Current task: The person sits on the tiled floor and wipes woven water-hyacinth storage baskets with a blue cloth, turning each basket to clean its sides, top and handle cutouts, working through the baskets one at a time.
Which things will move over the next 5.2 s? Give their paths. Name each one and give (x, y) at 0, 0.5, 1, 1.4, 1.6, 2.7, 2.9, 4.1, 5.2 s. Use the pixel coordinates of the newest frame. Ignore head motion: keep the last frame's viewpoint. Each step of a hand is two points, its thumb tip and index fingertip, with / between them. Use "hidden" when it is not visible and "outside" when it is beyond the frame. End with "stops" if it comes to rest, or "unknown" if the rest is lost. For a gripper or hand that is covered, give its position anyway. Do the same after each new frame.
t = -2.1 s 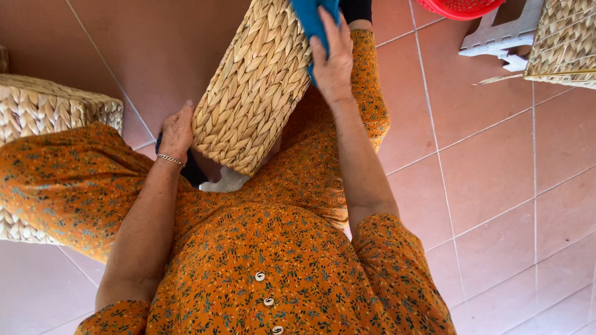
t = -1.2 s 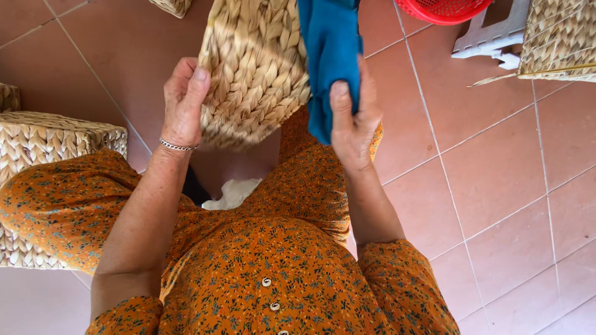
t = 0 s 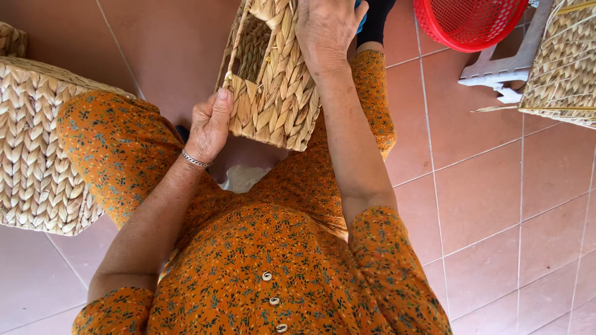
blue cloth: (360, 14) (245, 99) (282, 25) (270, 49) (307, 24) (256, 85) (283, 66) outside (278, 98)
woven water-hyacinth basket: (272, 74) (284, 54) (279, 77) (280, 75) (278, 73) (297, 37) (290, 33) (291, 64) (280, 51)
left hand: (222, 93)/(236, 110) (207, 75)/(218, 105) (213, 82)/(218, 114) (215, 85)/(235, 96) (224, 89)/(241, 95) (234, 70)/(253, 92) (254, 65)/(279, 80) (277, 77)/(283, 78) (230, 88)/(242, 94)
right hand: (298, 5)/outside (251, 138)/(257, 116) (276, 60)/(278, 34) (278, 73)/(284, 56) outside (265, 121)/(255, 98) (291, 92)/(290, 71) (337, 7)/outside (292, 127)/(283, 106)

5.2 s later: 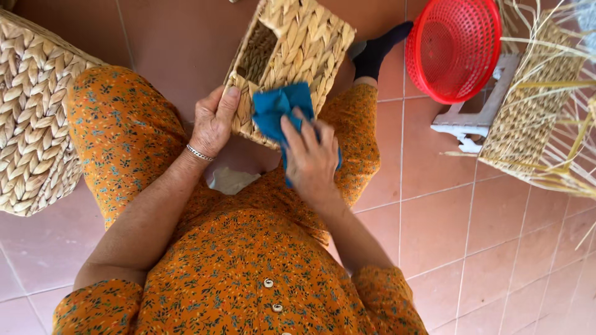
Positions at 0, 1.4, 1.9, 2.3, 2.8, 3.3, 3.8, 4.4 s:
blue cloth: (282, 110) (306, 107) (256, 87) (309, 89) (264, 69) (173, 74) (303, 68) (282, 74)
woven water-hyacinth basket: (289, 67) (265, 71) (237, 81) (227, 83) (227, 97) (235, 96) (233, 102) (234, 102)
left hand: (234, 91)/(243, 99) (212, 63)/(221, 83) (166, 88)/(171, 89) (152, 79)/(161, 79) (149, 83)/(176, 80) (143, 85)/(169, 78) (151, 89)/(173, 89) (154, 90)/(174, 91)
right hand: (289, 139)/(287, 118) (305, 119)/(317, 100) (256, 107)/(269, 85) (297, 92)/(311, 77) (261, 82)/(273, 61) (166, 114)/(169, 78) (296, 68)/(309, 44) (279, 92)/(288, 68)

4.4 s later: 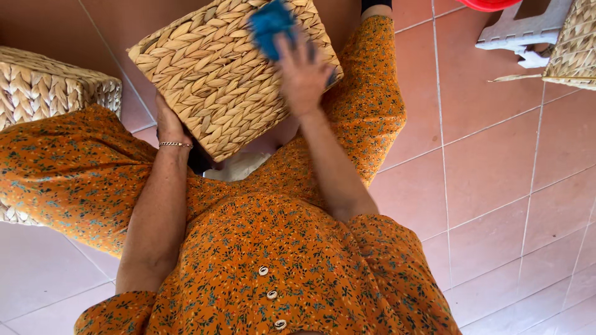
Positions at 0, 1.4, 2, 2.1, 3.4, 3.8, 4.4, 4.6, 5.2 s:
blue cloth: (274, 30) (348, 34) (376, 32) (371, 25) (177, 76) outside (244, 43) (334, 5) (268, 41)
woven water-hyacinth basket: (235, 74) (233, 52) (252, 65) (252, 65) (259, 51) (246, 64) (251, 58) (244, 63) (246, 63)
left hand: (152, 84)/(174, 78) (130, 67)/(132, 48) (159, 87)/(174, 79) (159, 89)/(175, 81) (151, 83)/(171, 64) (153, 81)/(179, 67) (149, 82)/(174, 67) (149, 77)/(174, 61) (146, 80)/(172, 61)
right hand: (276, 52)/(277, 22) (355, 22)/(366, 5) (378, 29)/(399, 12) (373, 27)/(397, 6) (198, 109)/(178, 89) (322, 5)/outside (276, 72)/(253, 59) (333, 22)/outside (284, 64)/(275, 46)

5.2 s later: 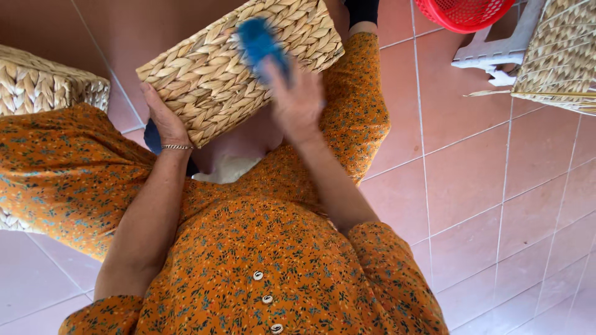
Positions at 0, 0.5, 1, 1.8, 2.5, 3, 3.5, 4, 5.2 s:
blue cloth: (262, 48) (178, 90) (329, 15) (316, 0) (319, 31) (357, 39) outside outside (160, 2)
woven water-hyacinth basket: (238, 70) (241, 63) (233, 62) (232, 66) (246, 68) (247, 46) outside outside (43, 134)
left hand: (136, 82)/(163, 65) (140, 76)/(152, 63) (136, 78)/(161, 61) (137, 84)/(172, 63) (161, 87)/(197, 75) (151, 64)/(185, 51) outside outside (20, 196)/(7, 194)
right hand: (277, 72)/(269, 54) (200, 121)/(179, 102) (320, 28)/outside (309, 10)/outside (321, 54)/(340, 24) (364, 26)/(360, 18) outside outside outside

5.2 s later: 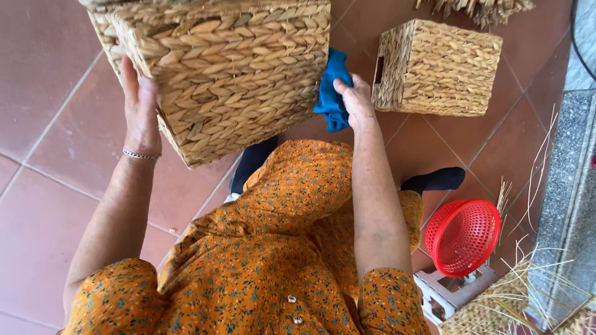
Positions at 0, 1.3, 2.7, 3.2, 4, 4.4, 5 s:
blue cloth: (332, 91) (308, 96) (294, 127) (296, 126) (401, 144) (416, 160) (412, 173)
woven water-hyacinth basket: (228, 79) (178, 76) (169, 75) (162, 65) (245, 69) stops
woven water-hyacinth basket: (438, 69) (438, 69) (438, 69) (438, 69) (438, 69) (426, 85) (433, 85)
left hand: (156, 81)/(124, 55) (51, 54)/(78, 45) (78, 87)/(113, 67) (67, 78)/(90, 69) (360, 53)/(356, 52) (386, 59)/(349, 47) (390, 74)/(349, 43)
right hand: (333, 80)/(335, 74) (304, 77)/(307, 51) (293, 106)/(289, 93) (289, 109)/(285, 86) (411, 141)/(416, 130) (422, 165)/(429, 157) (417, 174)/(428, 171)

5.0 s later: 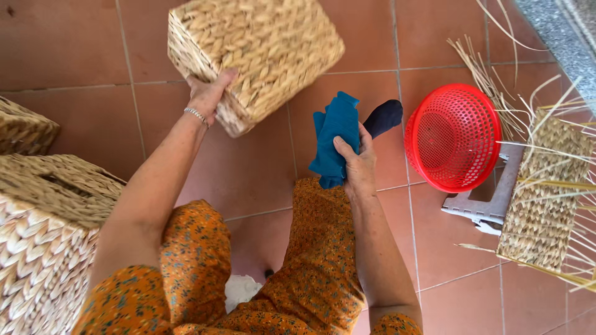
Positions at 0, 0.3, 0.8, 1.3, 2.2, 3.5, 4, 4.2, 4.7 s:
blue cloth: (335, 138) (317, 146) (248, 178) (321, 146) (296, 158) (314, 155) (209, 191) (291, 147) (340, 159)
woven water-hyacinth basket: (256, 58) (257, 127) (256, 189) (256, 182) (257, 181) (254, 183) (262, 175) stops
left hand: (237, 71)/(190, 74) (243, 133)/(190, 110) (207, 188)/(186, 181) (204, 172)/(193, 163) (196, 170)/(190, 162) (188, 177)/(198, 167) (177, 176)/(196, 167) (179, 173)/(196, 164) (176, 154)/(182, 155)
right hand: (336, 139)/(352, 120) (312, 152)/(334, 129) (251, 195)/(250, 173) (314, 153)/(322, 134) (286, 166)/(296, 146) (310, 162)/(319, 143) (230, 210)/(219, 196) (300, 166)/(297, 144) (339, 154)/(351, 142)

